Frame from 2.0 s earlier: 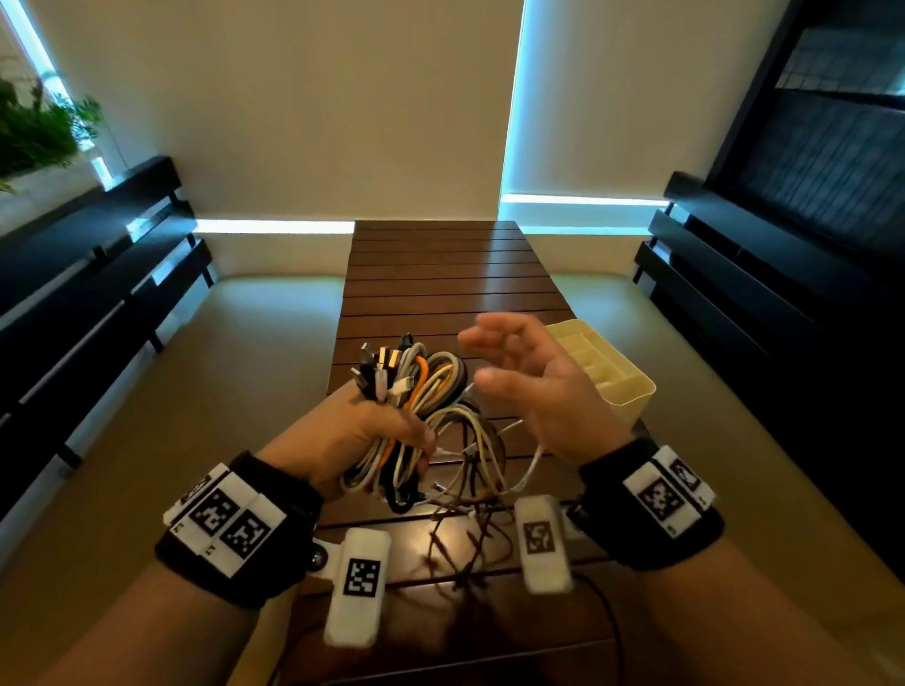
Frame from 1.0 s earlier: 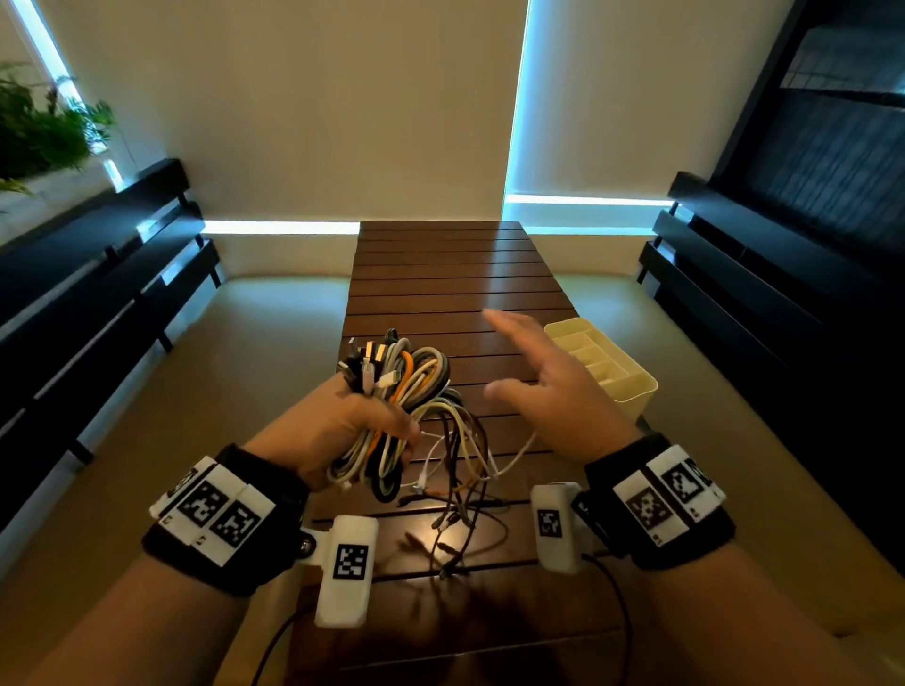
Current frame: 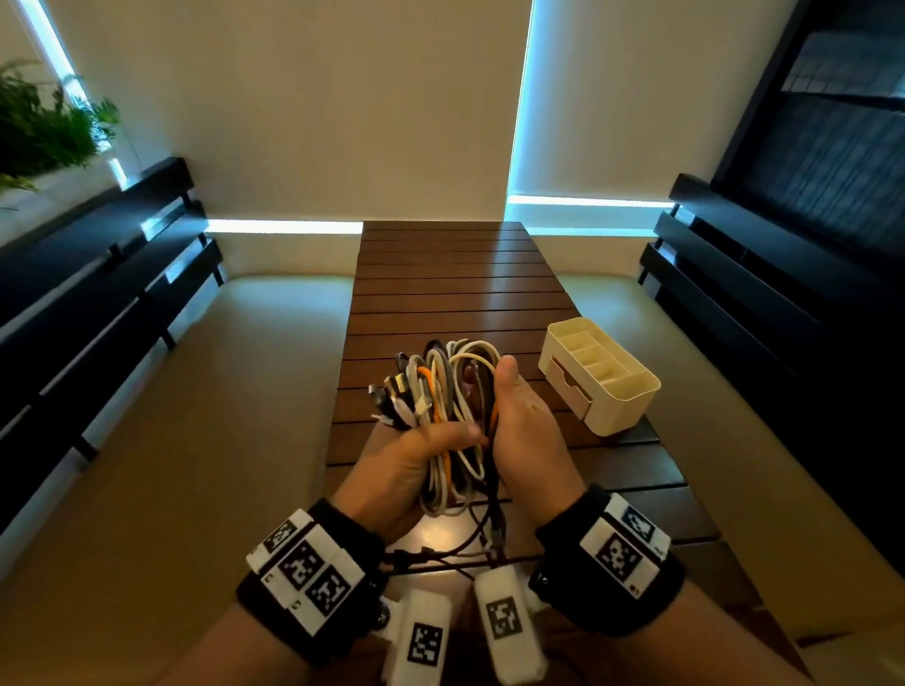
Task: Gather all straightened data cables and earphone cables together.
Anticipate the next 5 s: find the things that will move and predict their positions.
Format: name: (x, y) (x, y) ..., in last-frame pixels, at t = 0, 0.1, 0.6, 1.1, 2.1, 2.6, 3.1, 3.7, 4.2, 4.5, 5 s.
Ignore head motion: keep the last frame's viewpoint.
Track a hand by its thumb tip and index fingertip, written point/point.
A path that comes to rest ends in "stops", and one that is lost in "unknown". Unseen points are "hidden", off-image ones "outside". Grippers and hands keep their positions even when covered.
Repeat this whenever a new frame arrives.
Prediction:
bundle of mixed cables: (444, 410) (447, 407) (447, 404) (412, 366) (428, 354) (409, 370) (418, 370) (438, 416) (467, 417) (468, 423) (447, 426)
left hand: (480, 428)/(480, 415) (486, 432)/(488, 410) (484, 424)/(495, 395) (443, 371)/(456, 363) (466, 366)/(470, 363) (442, 373)/(446, 379) (452, 367)/(461, 373) (455, 410)/(473, 408) (493, 430)/(511, 406) (499, 437)/(510, 415) (478, 439)/(482, 427)
right hand: (506, 353)/(455, 372) (497, 353)/(455, 374) (477, 360)/(439, 367) (433, 450)/(435, 371) (430, 456)/(441, 372) (441, 453)/(444, 446) (479, 380)/(438, 400) (501, 386)/(546, 333) (502, 380)/(485, 354) (539, 340)/(501, 309) (462, 368)/(477, 331)

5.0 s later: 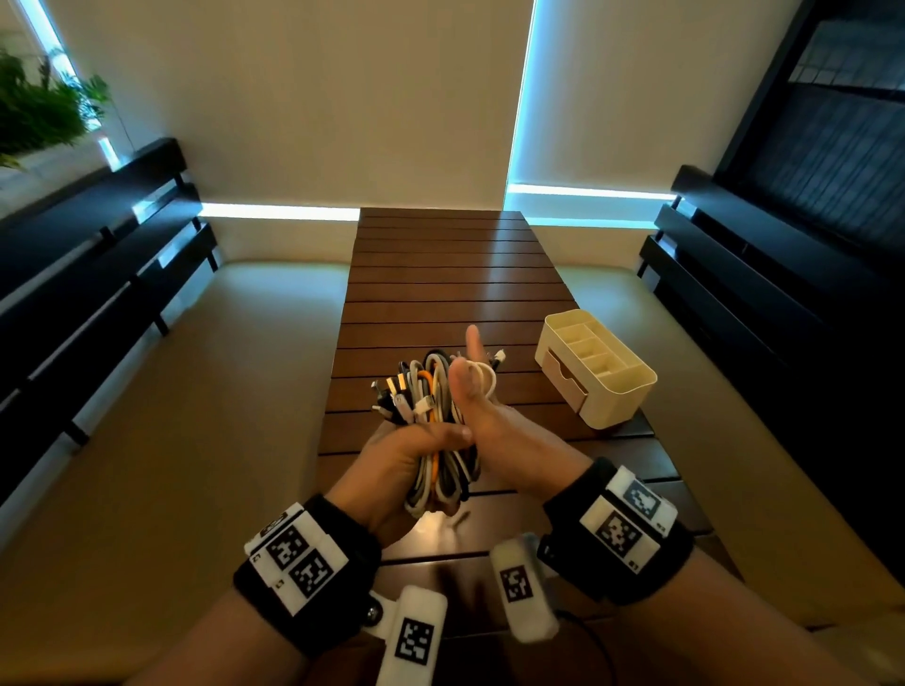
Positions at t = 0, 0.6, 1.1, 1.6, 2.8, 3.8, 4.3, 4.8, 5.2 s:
bundle of mixed cables: (438, 417) (434, 396) (399, 398) (447, 417) (445, 415) (450, 415) (462, 415) (401, 370) (431, 401)
left hand: (470, 431)/(474, 419) (462, 418)/(481, 405) (432, 421)/(442, 415) (475, 439)/(478, 421) (472, 429)/(480, 398) (489, 430)/(494, 406) (495, 442)/(500, 417) (430, 383)/(435, 373) (463, 419)/(474, 402)
right hand: (454, 358)/(471, 321) (471, 406)/(469, 313) (495, 376)/(479, 372) (535, 318)/(454, 381) (532, 308)/(412, 354) (489, 358)/(482, 324) (499, 375)/(466, 359) (456, 457)/(448, 444) (496, 397)/(519, 352)

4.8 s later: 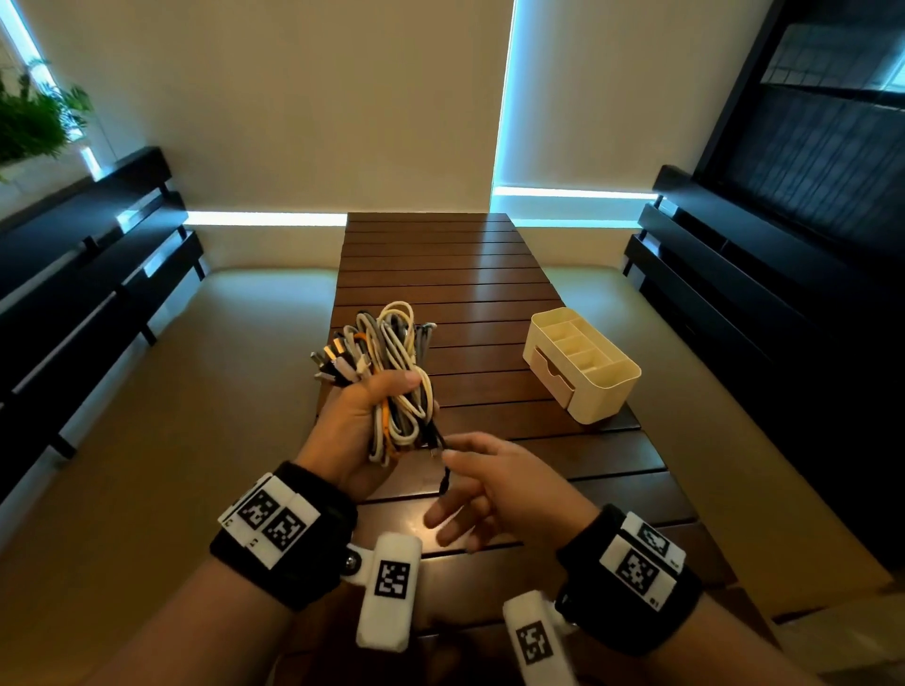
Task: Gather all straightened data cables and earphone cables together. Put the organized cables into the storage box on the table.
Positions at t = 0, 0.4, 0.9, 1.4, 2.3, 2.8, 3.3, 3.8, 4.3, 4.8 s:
bundle of mixed cables: (389, 368) (419, 398) (436, 407) (446, 396) (442, 404) (415, 411) (385, 454) (365, 473) (366, 471) (456, 514)
cream compartment storage box: (581, 364) (581, 364) (581, 364) (581, 364) (577, 360) (502, 426) (458, 464) (464, 467) (459, 459) (459, 459)
small pink box drawer: (550, 379) (550, 379) (550, 379) (550, 379) (546, 378) (490, 468) (461, 514) (454, 517) (455, 528) (461, 582)
left hand: (417, 379)/(421, 370) (449, 414)/(460, 397) (466, 417)/(472, 400) (474, 410)/(482, 396) (461, 413)/(462, 401) (444, 423)/(440, 413) (408, 468)/(410, 452) (386, 488)/(387, 463) (385, 487)/(386, 461) (470, 555)/(444, 478)
right hand: (445, 451)/(436, 440) (482, 392)/(504, 348) (467, 395)/(464, 399) (498, 376)/(479, 367) (581, 396)/(586, 398) (530, 460)/(548, 459) (494, 477)/(499, 474) (484, 504)/(492, 484) (486, 542)/(481, 543) (497, 605)/(496, 603)

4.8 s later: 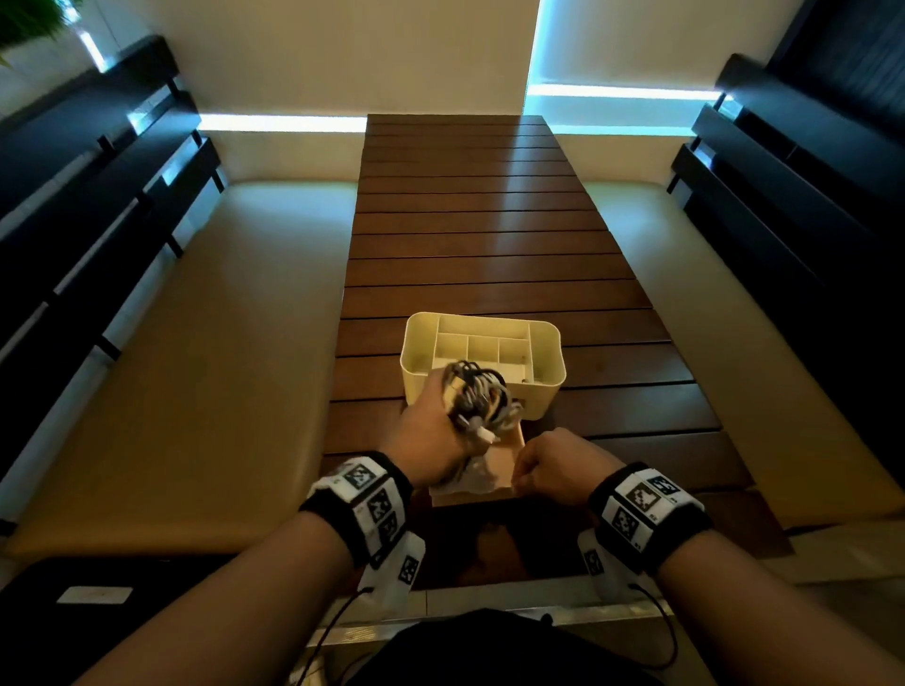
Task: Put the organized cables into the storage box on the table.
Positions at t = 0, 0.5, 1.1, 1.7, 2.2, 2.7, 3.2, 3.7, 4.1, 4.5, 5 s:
bundle of mixed cables: (478, 403) (499, 433) (487, 435) (472, 436) (472, 424) (475, 422) (468, 431) (465, 423) (477, 423) (454, 419) (452, 416)
small pink box drawer: (481, 470) (472, 424) stops
left hand: (492, 439)/(468, 371) (499, 455)/(483, 396) (496, 465)/(473, 401) (466, 437)/(468, 412) (472, 456)/(464, 406) (470, 446)/(458, 411) (462, 445)/(465, 409) (460, 470)/(465, 420) (459, 462)/(468, 419) (457, 477)/(455, 461) (451, 451)/(451, 433)
right hand: (514, 488)/(514, 486) (514, 460)/(500, 408) (489, 452)/(478, 411) (484, 456)/(480, 403) (494, 468)/(483, 454) (481, 477)/(474, 434) (477, 448)/(470, 411) (480, 442)/(471, 409) (499, 383)/(491, 354) (465, 420)/(455, 401) (458, 438)/(446, 422)

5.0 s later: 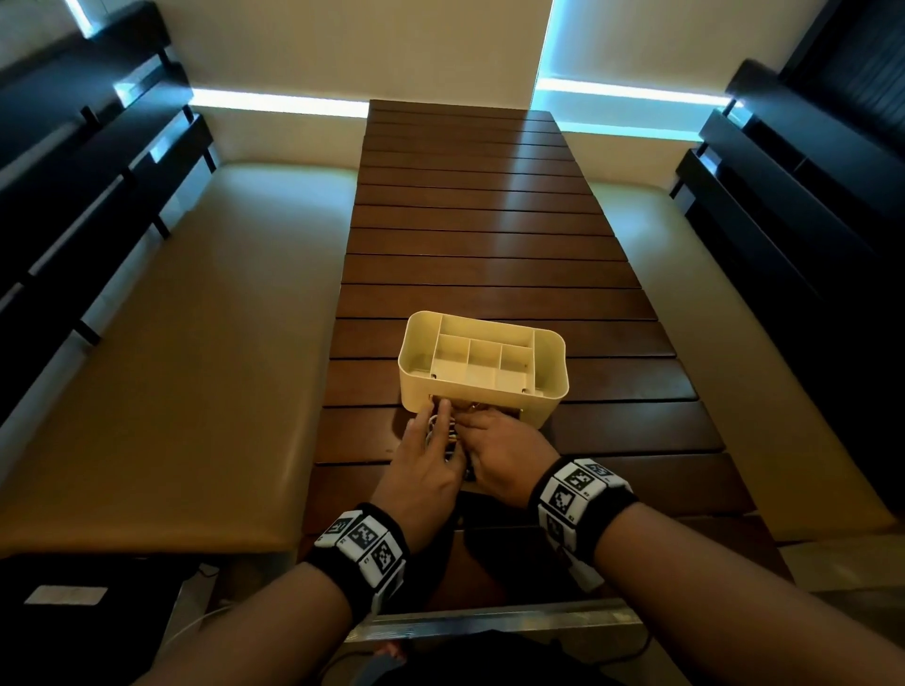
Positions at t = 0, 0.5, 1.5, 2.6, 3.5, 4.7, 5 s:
bundle of mixed cables: (452, 431) (478, 425) (486, 419) (494, 433) (494, 446) stops
left hand: (450, 469)/(449, 447) (461, 447)/(465, 411) (487, 437)/(485, 388) (482, 441)/(483, 405) (486, 449)/(479, 426) (492, 454)/(465, 457) (485, 465)/(482, 441)
right hand: (459, 456)/(445, 436) (496, 453)/(489, 434) (497, 471)/(488, 428) (519, 401)/(508, 395) (508, 418)/(494, 413) (498, 419)/(504, 417) (504, 422)/(500, 409)

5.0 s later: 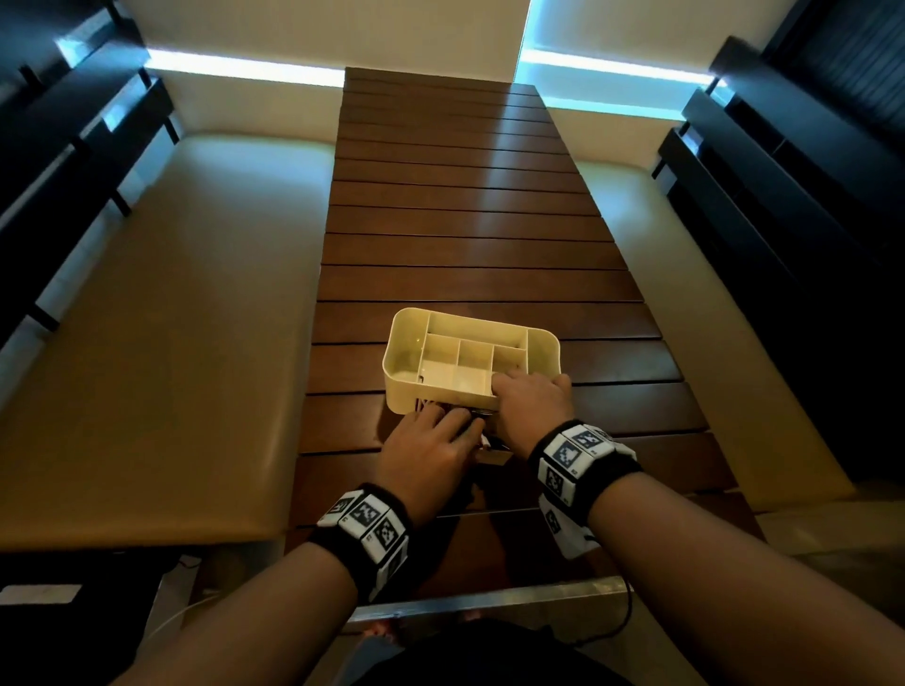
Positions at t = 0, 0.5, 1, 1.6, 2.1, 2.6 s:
small pink box drawer: (486, 447) (481, 439) (489, 442) (480, 441) (482, 427) (482, 430)
left hand: (477, 452)/(474, 426) (488, 457)/(477, 424) (456, 468)/(479, 435) (471, 438)/(489, 346) (476, 425)/(488, 348) (469, 431)/(482, 350)
right hand: (495, 407)/(491, 394) (496, 408)/(498, 405) (494, 417)/(503, 413) (484, 439)/(496, 404) (480, 438)/(491, 359) (493, 435)/(490, 357)

